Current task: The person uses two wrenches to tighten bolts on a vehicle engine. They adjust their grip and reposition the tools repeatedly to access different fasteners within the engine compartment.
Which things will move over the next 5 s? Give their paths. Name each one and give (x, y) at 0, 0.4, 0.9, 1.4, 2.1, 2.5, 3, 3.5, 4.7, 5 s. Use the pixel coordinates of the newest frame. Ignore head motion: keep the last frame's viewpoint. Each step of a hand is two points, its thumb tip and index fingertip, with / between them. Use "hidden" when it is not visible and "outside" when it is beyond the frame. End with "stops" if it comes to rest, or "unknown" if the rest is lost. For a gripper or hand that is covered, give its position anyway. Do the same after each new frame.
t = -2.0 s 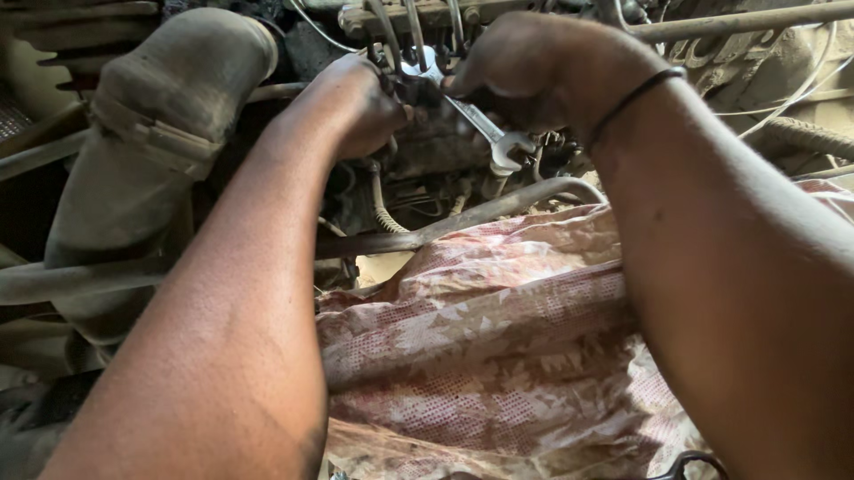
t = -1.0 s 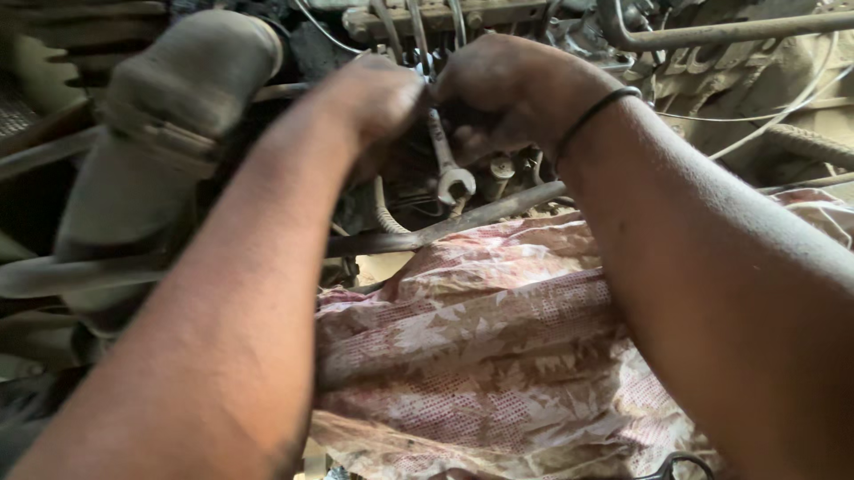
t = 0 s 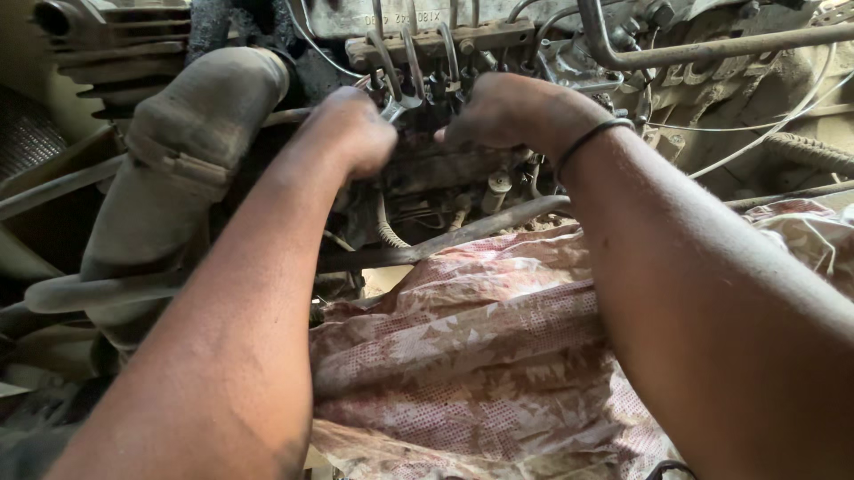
silver double open-ended wrench: (371, 131) (429, 169) (462, 132) (464, 137) (456, 132) (445, 141) (370, 128) (377, 177) (392, 141) (388, 146)
left hand: (376, 137)/(372, 138) (430, 140)/(419, 154) (467, 118)/(471, 134) (503, 131)/(505, 141) (499, 134)/(502, 148) (488, 138)/(476, 155) (363, 109)/(360, 109) (382, 153)/(385, 145) (386, 103)/(392, 117) (380, 102)/(386, 110)
right hand: (441, 141)/(476, 133) (440, 131)/(449, 145) (444, 92)/(446, 109) (434, 102)/(443, 111) (432, 88)/(443, 110) (432, 93)/(441, 112) (427, 129)/(464, 138) (421, 169)/(439, 171) (394, 146)/(406, 172) (396, 149)/(403, 171)

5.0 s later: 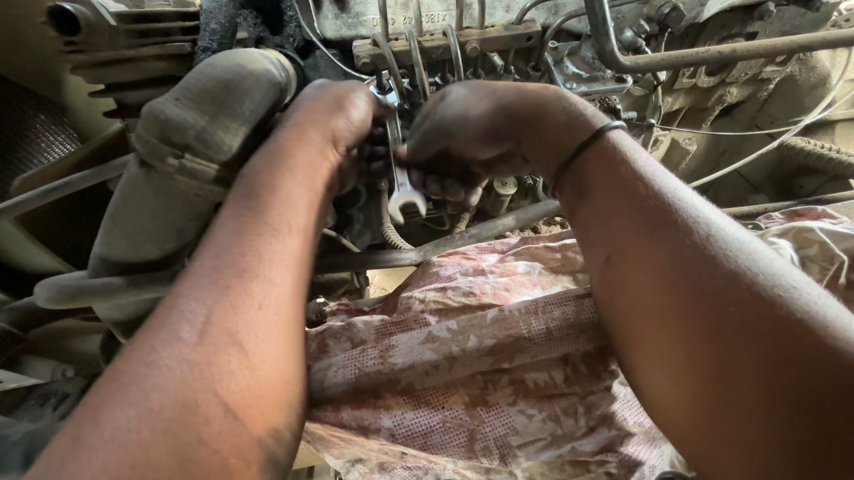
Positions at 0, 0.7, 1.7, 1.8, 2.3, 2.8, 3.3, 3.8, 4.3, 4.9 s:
silver double open-ended wrench: (396, 147) (365, 162) (441, 133) (440, 130) (441, 134) (453, 119) (427, 139) (430, 140) (386, 149) (351, 130)
left hand: (388, 102)/(394, 110) (364, 117)/(364, 123) (378, 96)/(395, 112) (377, 96)/(395, 111) (363, 90)/(371, 77) (367, 80)/(375, 68) (362, 91)/(377, 81) (378, 96)/(379, 87) (382, 103)/(383, 117) (351, 119)/(350, 121)
right hand: (404, 149)/(410, 172) (395, 179)/(422, 194) (448, 157)/(465, 160) (451, 146)/(469, 159) (444, 156)/(462, 158) (457, 136)/(470, 141) (407, 125)/(415, 150) (401, 121)/(413, 149) (386, 164)/(387, 184) (393, 185)/(419, 191)

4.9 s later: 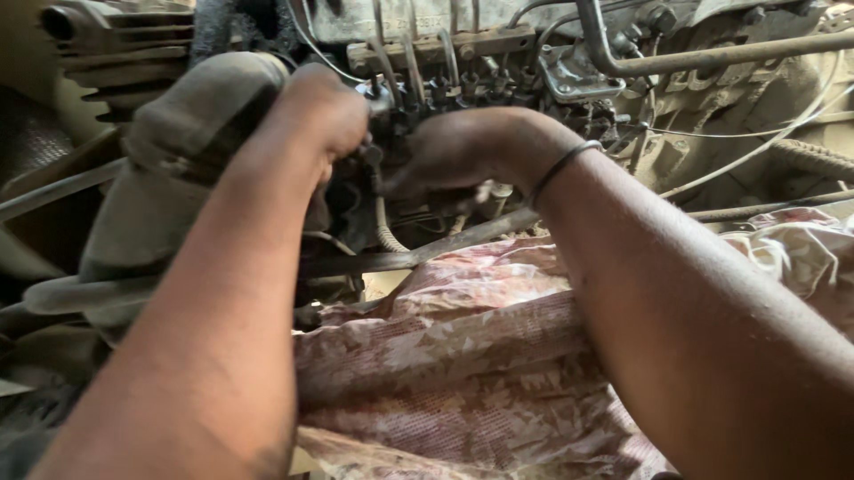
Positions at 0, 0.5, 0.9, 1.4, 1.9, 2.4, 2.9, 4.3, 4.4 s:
silver double open-ended wrench: (344, 133) (402, 154) (415, 140) (325, 130) (333, 134) (330, 123) stops
left hand: (344, 123)/(344, 124) (365, 109)/(374, 125) (371, 100)/(389, 110) (350, 134)/(336, 112) (349, 136)/(348, 133) (357, 112)/(347, 112) (364, 113)/(360, 123) (348, 130)/(339, 116) (357, 126)/(351, 120)
right hand: (386, 190)/(413, 195) (399, 177)/(415, 192) (407, 140)/(420, 158) (403, 192)/(419, 178) (407, 193)/(419, 185) (406, 193)/(412, 184) (392, 185)/(414, 192) (415, 183)/(431, 181) (404, 186)/(423, 189)

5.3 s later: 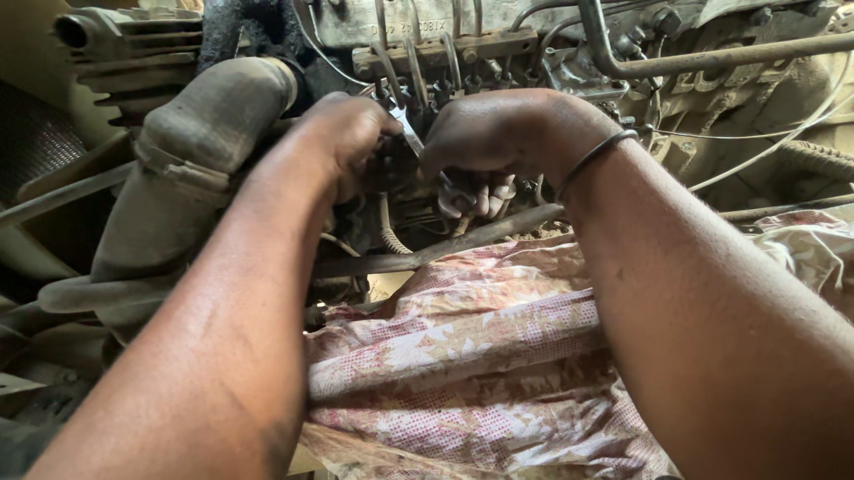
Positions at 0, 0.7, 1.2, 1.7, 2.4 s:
silver double open-ended wrench: (423, 155) (426, 152) (417, 147) (404, 148) (336, 124)
left hand: (390, 122)/(395, 137) (398, 119)/(392, 127) (391, 117)/(392, 126) (370, 107)/(388, 129) (358, 123)/(349, 115)
right hand: (425, 175)/(444, 184) (434, 159)/(443, 176) (417, 149)/(429, 168) (400, 135)/(404, 155) (433, 183)/(448, 162)

